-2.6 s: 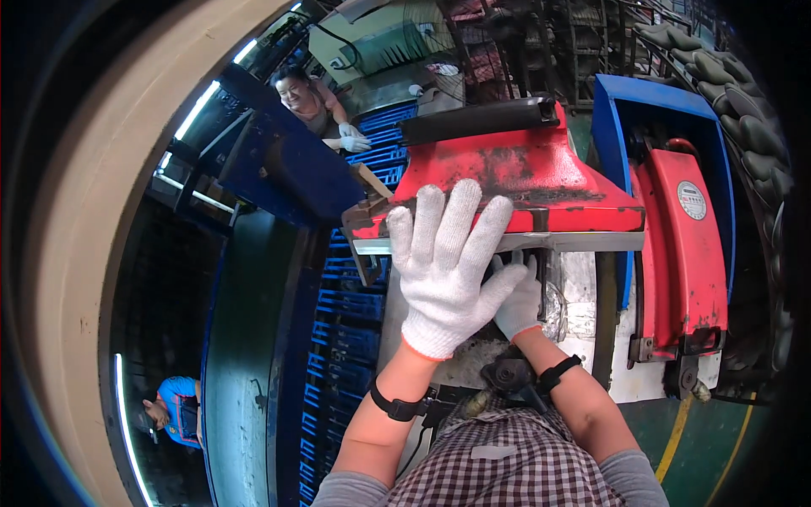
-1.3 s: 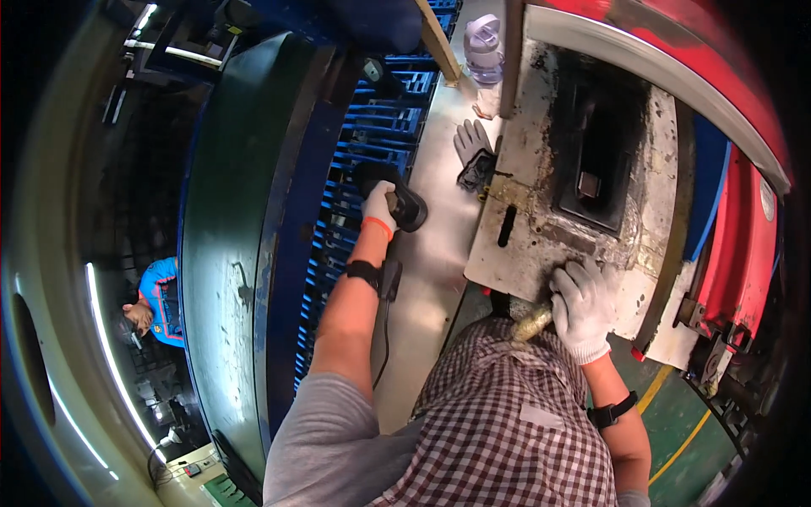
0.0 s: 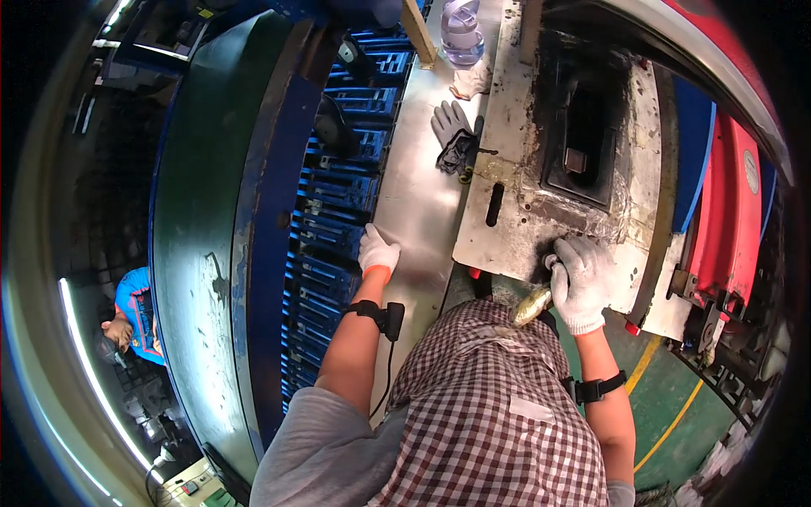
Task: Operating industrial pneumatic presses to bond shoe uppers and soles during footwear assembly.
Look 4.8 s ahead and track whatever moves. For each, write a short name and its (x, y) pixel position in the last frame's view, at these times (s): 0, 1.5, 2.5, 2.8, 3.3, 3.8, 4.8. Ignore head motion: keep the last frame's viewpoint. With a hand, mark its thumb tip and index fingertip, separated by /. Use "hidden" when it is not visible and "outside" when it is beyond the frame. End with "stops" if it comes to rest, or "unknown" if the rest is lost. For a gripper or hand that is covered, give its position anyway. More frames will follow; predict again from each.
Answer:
left hand: (397, 247)/(365, 224) (415, 244)/(384, 220) (415, 273)/(385, 247) (417, 277)/(384, 247) (375, 235)/(393, 239) (395, 235)/(412, 236) (419, 251)/(452, 242)
right hand: (561, 265)/(560, 244) (564, 259)/(564, 242) (566, 258)/(564, 242) (565, 258)/(563, 241) (564, 259)/(563, 241) (562, 252)/(561, 239) (475, 240)/(474, 235)

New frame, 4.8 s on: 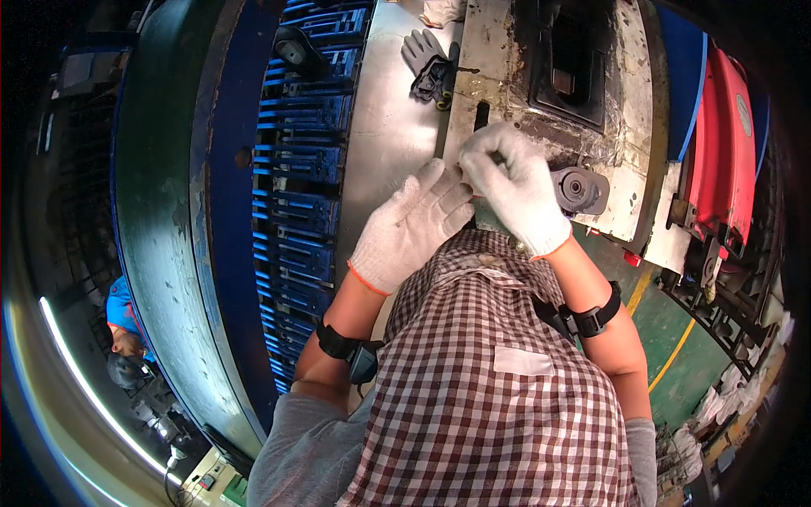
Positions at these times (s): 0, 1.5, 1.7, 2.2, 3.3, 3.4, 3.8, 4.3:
black shoe on a last: hidden hidden hidden hidden (351, 204) (387, 169) (573, 39) (559, 32)
left hand: (403, 175)/(439, 162) (299, 192)/(375, 159) (282, 202)/(355, 156) (381, 182)/(352, 155) (338, 253)/(358, 206) (374, 215)/(389, 175) unknown
right hand: (467, 156)/(465, 152) (423, 148)/(407, 112) (436, 149)/(431, 119) (465, 142)/(420, 149) (439, 230)/(433, 166) (421, 229)/(420, 150) (542, 58)/(574, 29) (536, 63)/(572, 41)

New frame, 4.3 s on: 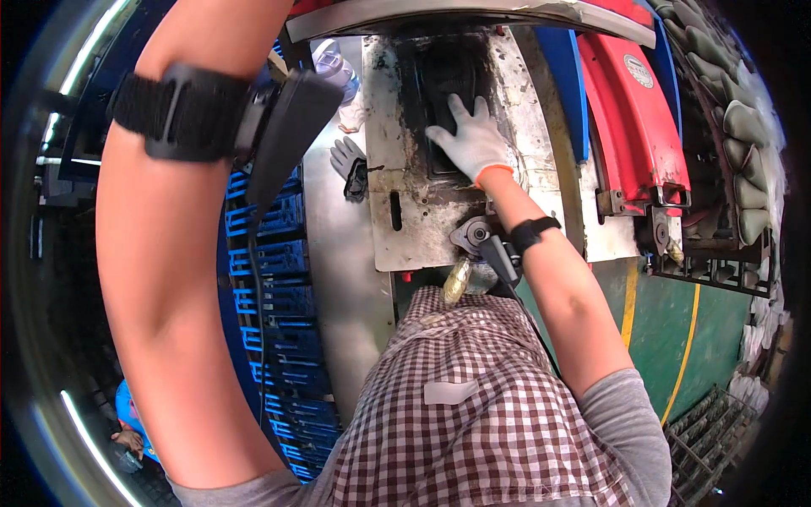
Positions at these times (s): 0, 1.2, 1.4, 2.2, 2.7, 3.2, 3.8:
red press lid with worn round label: (469, 10) (461, 83) (468, 87) stops
red press lid with white round label: (634, 114) (634, 114) (634, 114) (666, 85) (647, 28) stops
black shoe on a last: hidden hidden hidden hidden (652, 146) (470, 145) (383, 231)
left hand: outside (508, 171)/(499, 164) (560, 164)/(561, 150) (738, 140)/(753, 121) (623, 17)/(594, 8) (425, 144)/(453, 127) (415, 291)/(323, 251)
right hand: (438, 133)/(464, 98) (576, 239)/(559, 238) (676, 225)/(676, 224) (635, 160)/(647, 148) (676, 162)/(645, 149) (569, 136)/(502, 148) (425, 195)/(397, 137)

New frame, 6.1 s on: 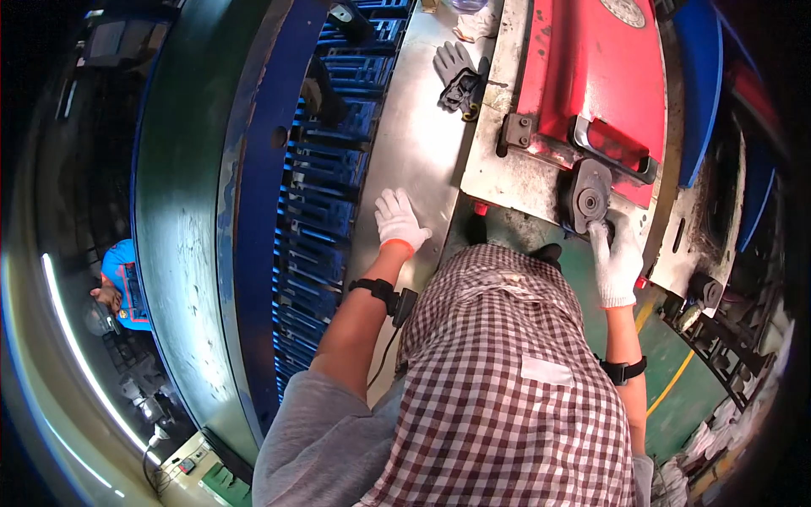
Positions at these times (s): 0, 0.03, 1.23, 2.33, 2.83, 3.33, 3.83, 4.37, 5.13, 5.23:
left hand: (425, 234)/(397, 190) (425, 235)/(398, 190) (422, 244)/(396, 186) (421, 245)/(396, 186) (424, 244)/(398, 186) (424, 242)/(397, 188) (367, 184)/(401, 176) (357, 188)/(404, 170) (279, 252)/(289, 237) (271, 256)/(281, 242)
right hand: (596, 223)/(607, 212) (596, 226)/(606, 217) (586, 226)/(600, 213) (613, 218)/(612, 216) (613, 219)/(614, 214) (613, 219)/(614, 215) (613, 219)/(612, 219) (615, 219)/(612, 219) (629, 225)/(624, 223) (631, 230)/(626, 226)

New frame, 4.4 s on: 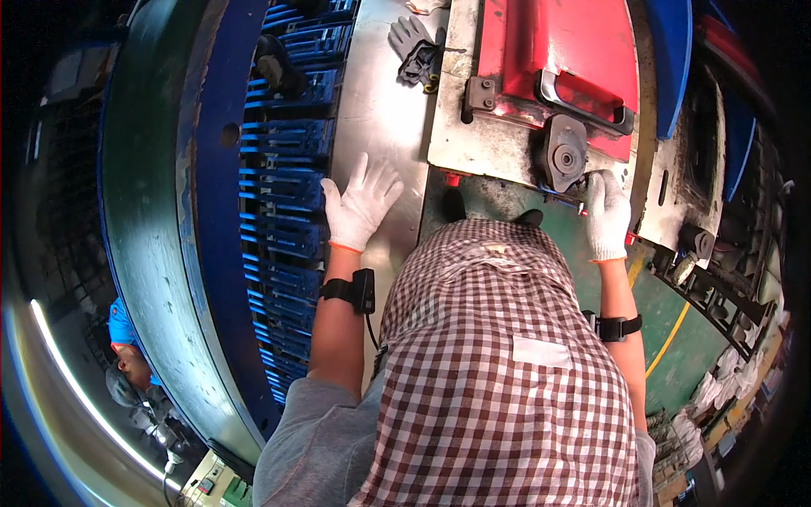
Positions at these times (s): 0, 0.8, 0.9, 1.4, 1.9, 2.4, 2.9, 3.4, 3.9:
red press lid with white round label: (732, 57) (732, 57) (732, 57) (732, 57) (732, 57) (732, 57) hidden (775, 169) (720, 124)
black shoe on a last: hidden (269, 257) (268, 261) (267, 275) (432, 139) (726, 153) (709, 120) hidden hidden
left hand: (320, 178)/(365, 152) (254, 255)/(262, 238) (246, 261)/(255, 245) (259, 279)/(262, 270) (431, 260)/(425, 173) unknown
right hand: (595, 176)/(592, 177) (611, 182)/(605, 180) (614, 187)/(607, 183) (620, 197)/(622, 187) (601, 231)/(603, 169) (721, 173)/(737, 158) (693, 144)/(711, 133) (699, 256)/(693, 255) (669, 274)/(662, 270)

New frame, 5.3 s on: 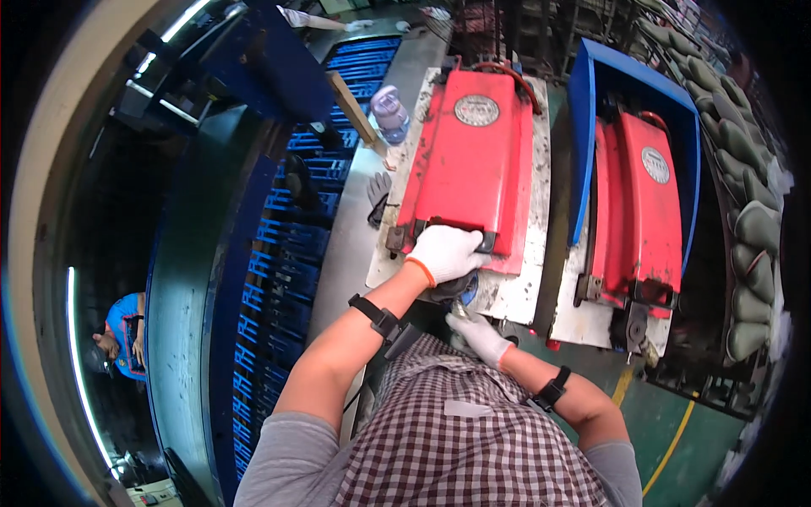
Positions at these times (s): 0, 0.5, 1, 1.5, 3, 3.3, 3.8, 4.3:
red press lid with worn round label: (471, 165) (474, 163) (513, 91) (494, 85) stops
black shoe on a last: hidden hidden (466, 175) (410, 218) (286, 228) (288, 219) stops
left hand: (484, 260)/(465, 249) (492, 242)/(471, 229) (444, 119)/(435, 48) (353, 223)/(385, 217) (289, 233)/(271, 234) (296, 239)/(273, 239) (350, 310)/(329, 285) (349, 314)/(326, 283)
right hand: (449, 312)/(452, 320) (422, 331)/(429, 340) (449, 202)/(480, 164) (470, 247)/(449, 229) (445, 275)/(441, 257) (446, 276)/(442, 260) (444, 273)/(443, 258) (439, 271)/(440, 263)

